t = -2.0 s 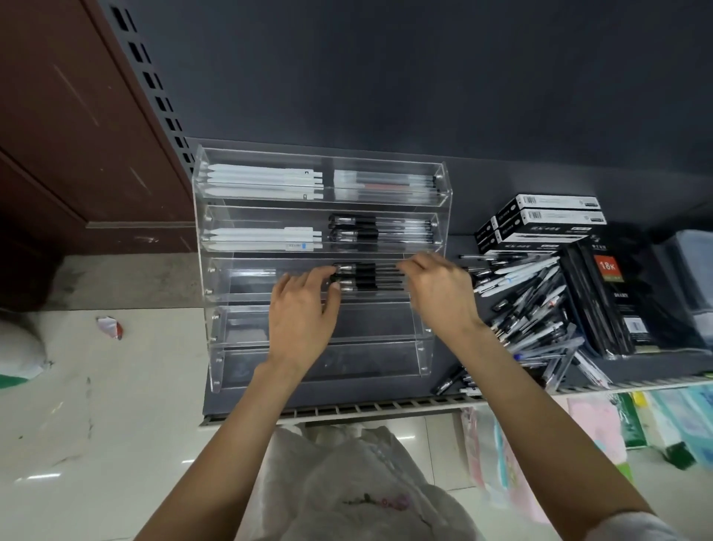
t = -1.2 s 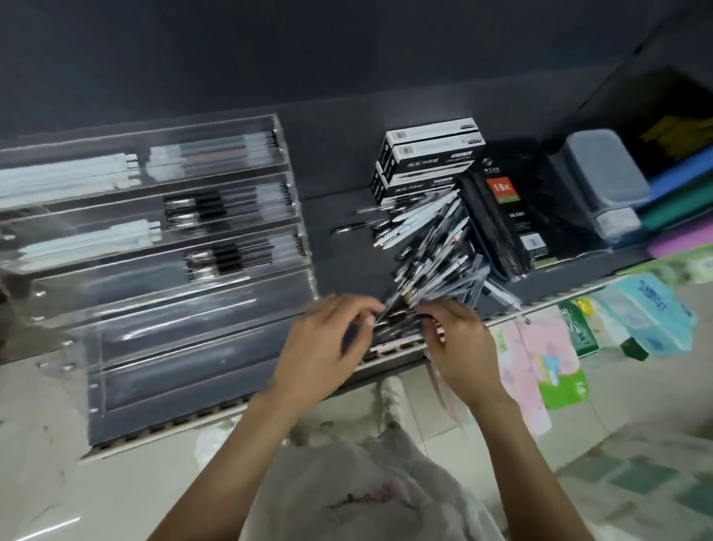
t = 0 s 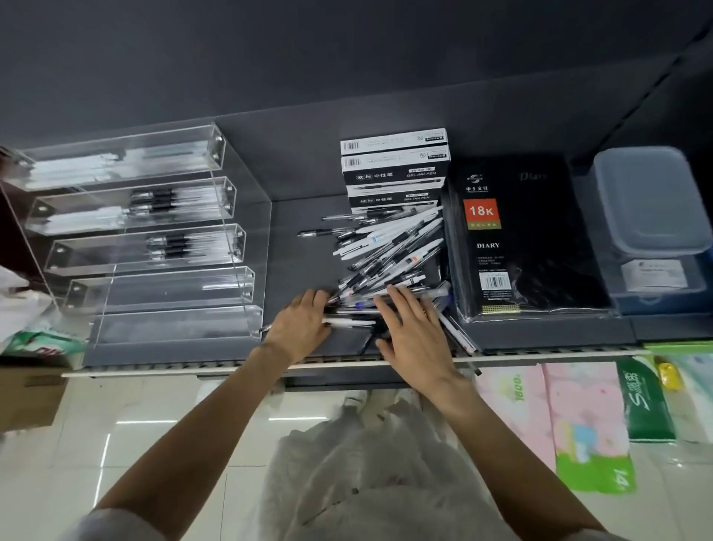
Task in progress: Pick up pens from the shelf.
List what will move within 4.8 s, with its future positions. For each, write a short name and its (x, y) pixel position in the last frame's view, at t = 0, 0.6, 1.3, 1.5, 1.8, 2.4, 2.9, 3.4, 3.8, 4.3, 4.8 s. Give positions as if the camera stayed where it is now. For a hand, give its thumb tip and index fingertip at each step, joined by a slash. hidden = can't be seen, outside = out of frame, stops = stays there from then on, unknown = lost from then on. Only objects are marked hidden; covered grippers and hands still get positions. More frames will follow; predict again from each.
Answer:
bunch of pens: (317, 322) (293, 309) (293, 270) (295, 270) (310, 273) (291, 275) (247, 254) (260, 238) (248, 248) (203, 253) (284, 240)
white pen: hidden hidden (287, 247) (289, 250) (290, 276) (275, 274) (240, 265) (248, 255) (238, 262) (201, 268) (269, 265)
left hand: (330, 324)/(326, 295) (315, 302)/(312, 287) (306, 261)/(317, 276) (319, 267)/(338, 276) (329, 286)/(347, 290) (316, 288)/(336, 264) (279, 246)/(291, 216) (282, 239)/(297, 223) (269, 243)/(280, 239) (225, 238)/(226, 227) (298, 253)/(315, 242)
right hand: (380, 340)/(381, 296) (337, 314)/(334, 269) (353, 220)/(364, 203) (327, 210)/(331, 205) (312, 221)/(306, 202) (303, 197)/(300, 182) (308, 226)/(314, 220) (285, 266)/(287, 260) (300, 240)/(303, 237) (283, 301)/(278, 294) (302, 183)/(311, 197)

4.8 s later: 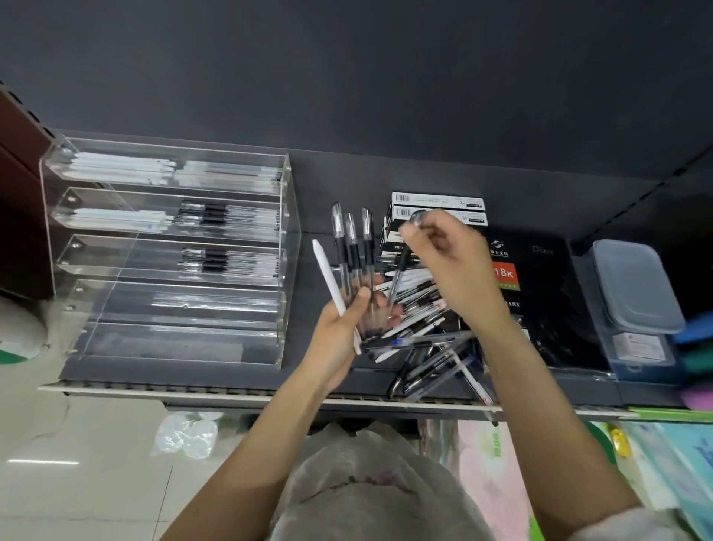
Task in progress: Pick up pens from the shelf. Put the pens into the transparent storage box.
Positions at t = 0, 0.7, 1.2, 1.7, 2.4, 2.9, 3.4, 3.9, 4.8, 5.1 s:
bunch of pens: (354, 273) (364, 322) (322, 355) (97, 316) (53, 306) (71, 315) (82, 313) (85, 323) (89, 322) (108, 328)
white pen: (335, 294) (340, 334) (297, 360) (82, 330) (30, 316) (46, 322) (59, 319) (69, 326) (80, 327) (101, 331)
black gel pen: hidden hidden hidden hidden (119, 285) (185, 309) (85, 303) (85, 303) hidden hidden
left hand: (367, 287)/(384, 279) (381, 344)/(398, 336) (348, 361)/(357, 344) (128, 309)/(138, 291) (69, 300)/(90, 276) (91, 305)/(101, 286) (100, 305)/(122, 287) (111, 311)/(122, 292) (112, 309)/(142, 286) (133, 315)/(155, 296)
right hand: (402, 227)/(403, 240) (345, 297)/(333, 296) (285, 330)/(302, 330) (136, 326)/(148, 316) (197, 305)/(190, 297) (235, 307)/(233, 307) (153, 306)/(149, 299) (220, 302)/(210, 292) (112, 331)/(115, 319) (176, 315)/(173, 304)

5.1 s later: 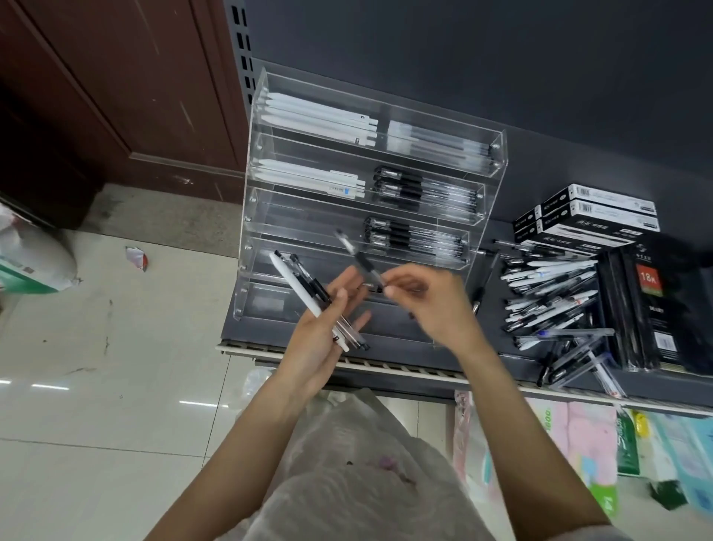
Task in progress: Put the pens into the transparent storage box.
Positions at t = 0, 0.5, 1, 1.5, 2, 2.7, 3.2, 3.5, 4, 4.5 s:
bunch of pens: (315, 299) (285, 306) (313, 302) (296, 315) (285, 322) (302, 318) hidden hidden hidden hidden
white pen: (309, 301) (276, 308) (310, 307) (294, 317) (280, 325) (300, 321) (299, 318) (284, 318) (287, 316) (297, 300)
black gel pen: (372, 271) (395, 283) hidden hidden hidden hidden hidden hidden hidden hidden
black gel pen: hidden hidden (327, 296) (412, 273) (398, 278) hidden hidden hidden hidden hidden
black gel pen: hidden hidden hidden (301, 312) (289, 318) (308, 316) (399, 274) (398, 283) hidden hidden
left hand: (346, 289)/(359, 270) (312, 293)/(328, 279) (342, 286)/(362, 269) (321, 295)/(345, 287) (307, 300)/(331, 292) (325, 295)/(352, 284) (319, 291)/(357, 303) (318, 292)/(330, 304) (327, 289)/(329, 304) (352, 276)/(354, 281)
right hand: (383, 293)/(378, 280) (426, 284)/(407, 276) (342, 324)/(338, 309) (431, 289)/(424, 279) (445, 302)/(424, 290) (381, 297)/(376, 291) (423, 284)/(419, 274) (414, 289)/(406, 286) (416, 301)/(403, 288) (347, 314)/(348, 305)

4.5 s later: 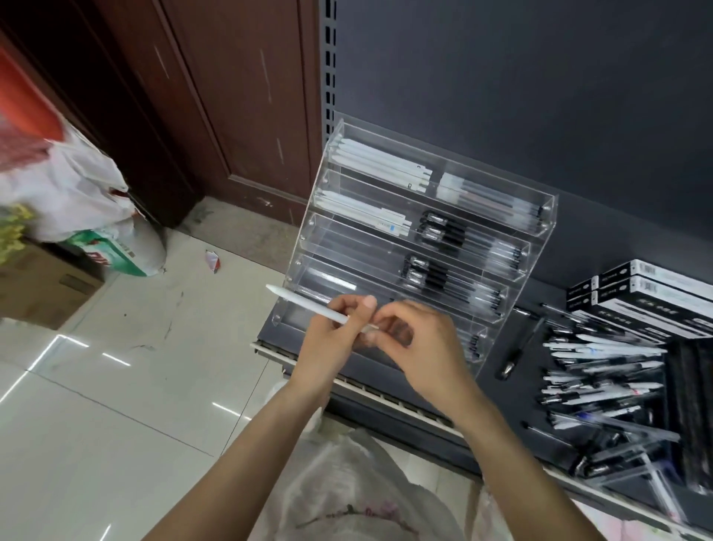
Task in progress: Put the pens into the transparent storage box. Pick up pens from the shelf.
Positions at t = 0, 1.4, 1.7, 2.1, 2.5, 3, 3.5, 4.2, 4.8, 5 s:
white pen: (322, 309) (367, 185) hidden hidden hidden hidden hidden hidden hidden hidden
bunch of pens: hidden hidden hidden (522, 323) (563, 324) (563, 337) (579, 338) (665, 409) (540, 413) (533, 427)
white pen with blue label: hidden hidden hidden hidden hidden hidden hidden (704, 343) (558, 361) (553, 372)
left hand: (376, 300)/(380, 307) (410, 294)/(422, 283) (545, 392)/(558, 380) (525, 349)/(514, 318) (586, 342)/(597, 332) (597, 353)/(577, 325) (608, 355)/(573, 331) (698, 380)/(707, 395) (581, 406)/(591, 399) (573, 414)/(584, 412)
right hand: (367, 335)/(369, 327) (454, 345)/(449, 330) (588, 457)/(585, 438) (610, 456)/(625, 421) (622, 438)/(629, 404) (610, 445)/(621, 414) (617, 437)/(624, 412) outside (560, 341)/(557, 305) (559, 342)/(553, 325)

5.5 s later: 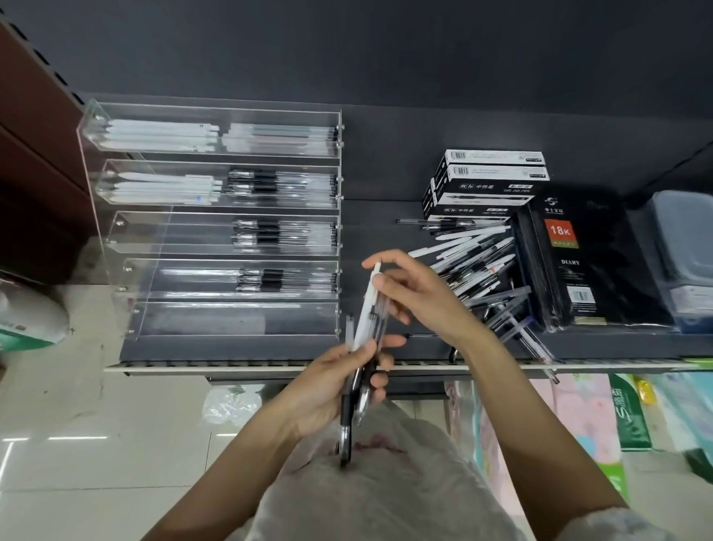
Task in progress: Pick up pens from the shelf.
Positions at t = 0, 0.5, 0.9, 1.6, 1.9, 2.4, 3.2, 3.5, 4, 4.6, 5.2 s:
bunch of pens: (361, 357) (363, 343) (353, 319) (302, 277) (299, 284) (275, 265) (331, 277) (336, 287) (315, 292) (251, 299) (101, 293)
white pen with blue label: (367, 312) (369, 295) (366, 274) (270, 251) (271, 257) (244, 246) (324, 252) (322, 271) (296, 278) (239, 270) (127, 263)
left hand: (380, 343)/(406, 344) (384, 321)/(408, 315) (376, 299)/(400, 296) (293, 240)/(316, 222) (292, 248)/(310, 229) (275, 240)/(280, 225) (332, 274)/(348, 267) (338, 277)/(359, 276) (325, 287)/(342, 280) (263, 297)/(277, 287) (116, 282)/(113, 265)
right hand: (370, 278)/(360, 265) (379, 264)/(366, 252) (398, 249)/(397, 245) (355, 263)/(360, 259) (335, 276)/(338, 273) (317, 302)/(328, 295) (381, 261)/(373, 252) (347, 246)/(348, 228) (306, 250)/(305, 228) (186, 228)/(204, 243) (137, 300)/(144, 296)

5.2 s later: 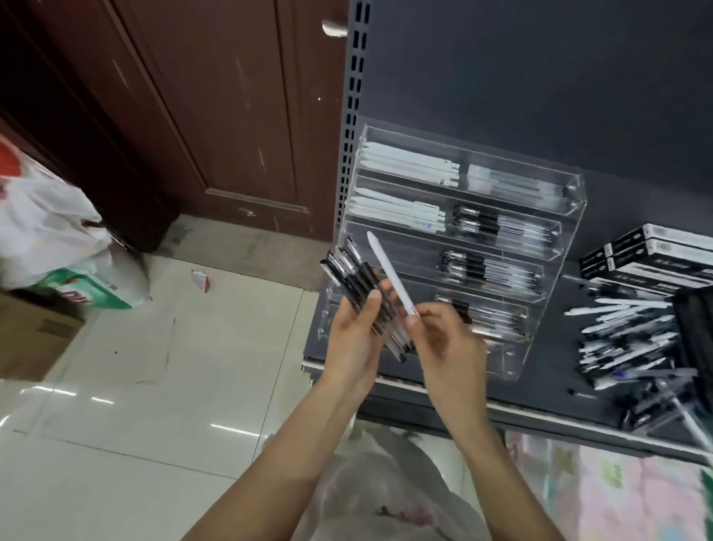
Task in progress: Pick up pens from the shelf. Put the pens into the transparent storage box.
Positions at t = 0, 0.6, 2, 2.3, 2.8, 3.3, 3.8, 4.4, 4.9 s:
bunch of pens: (368, 299) (379, 258) (338, 234) (340, 239) (379, 248) (394, 276) (375, 322) (424, 328) (413, 331)
white pen with blue label: (393, 277) (394, 244) (395, 203) (394, 208) (399, 203) stops
black gel pen: hidden hidden hidden hidden hidden (520, 280) (469, 310) (481, 309) (481, 309)
black gel pen: hidden hidden hidden hidden hidden hidden hidden (428, 323) (471, 309)
left hand: (379, 292)/(388, 277) (392, 250)/(405, 240) (350, 225)/(359, 234) (353, 230)/(362, 234) (401, 247)/(406, 242) (413, 272)/(417, 266) (388, 312)/(393, 311) (440, 325)/(445, 328) (434, 323)/(437, 316)
right hand: (409, 314)/(410, 312) (418, 266)/(419, 257) (433, 201)/(435, 204) (441, 226)/(434, 221) (413, 259)/(411, 247) (533, 305)/(533, 296) (498, 320)/(487, 314) (469, 338)/(459, 321) (504, 323)/(499, 313)

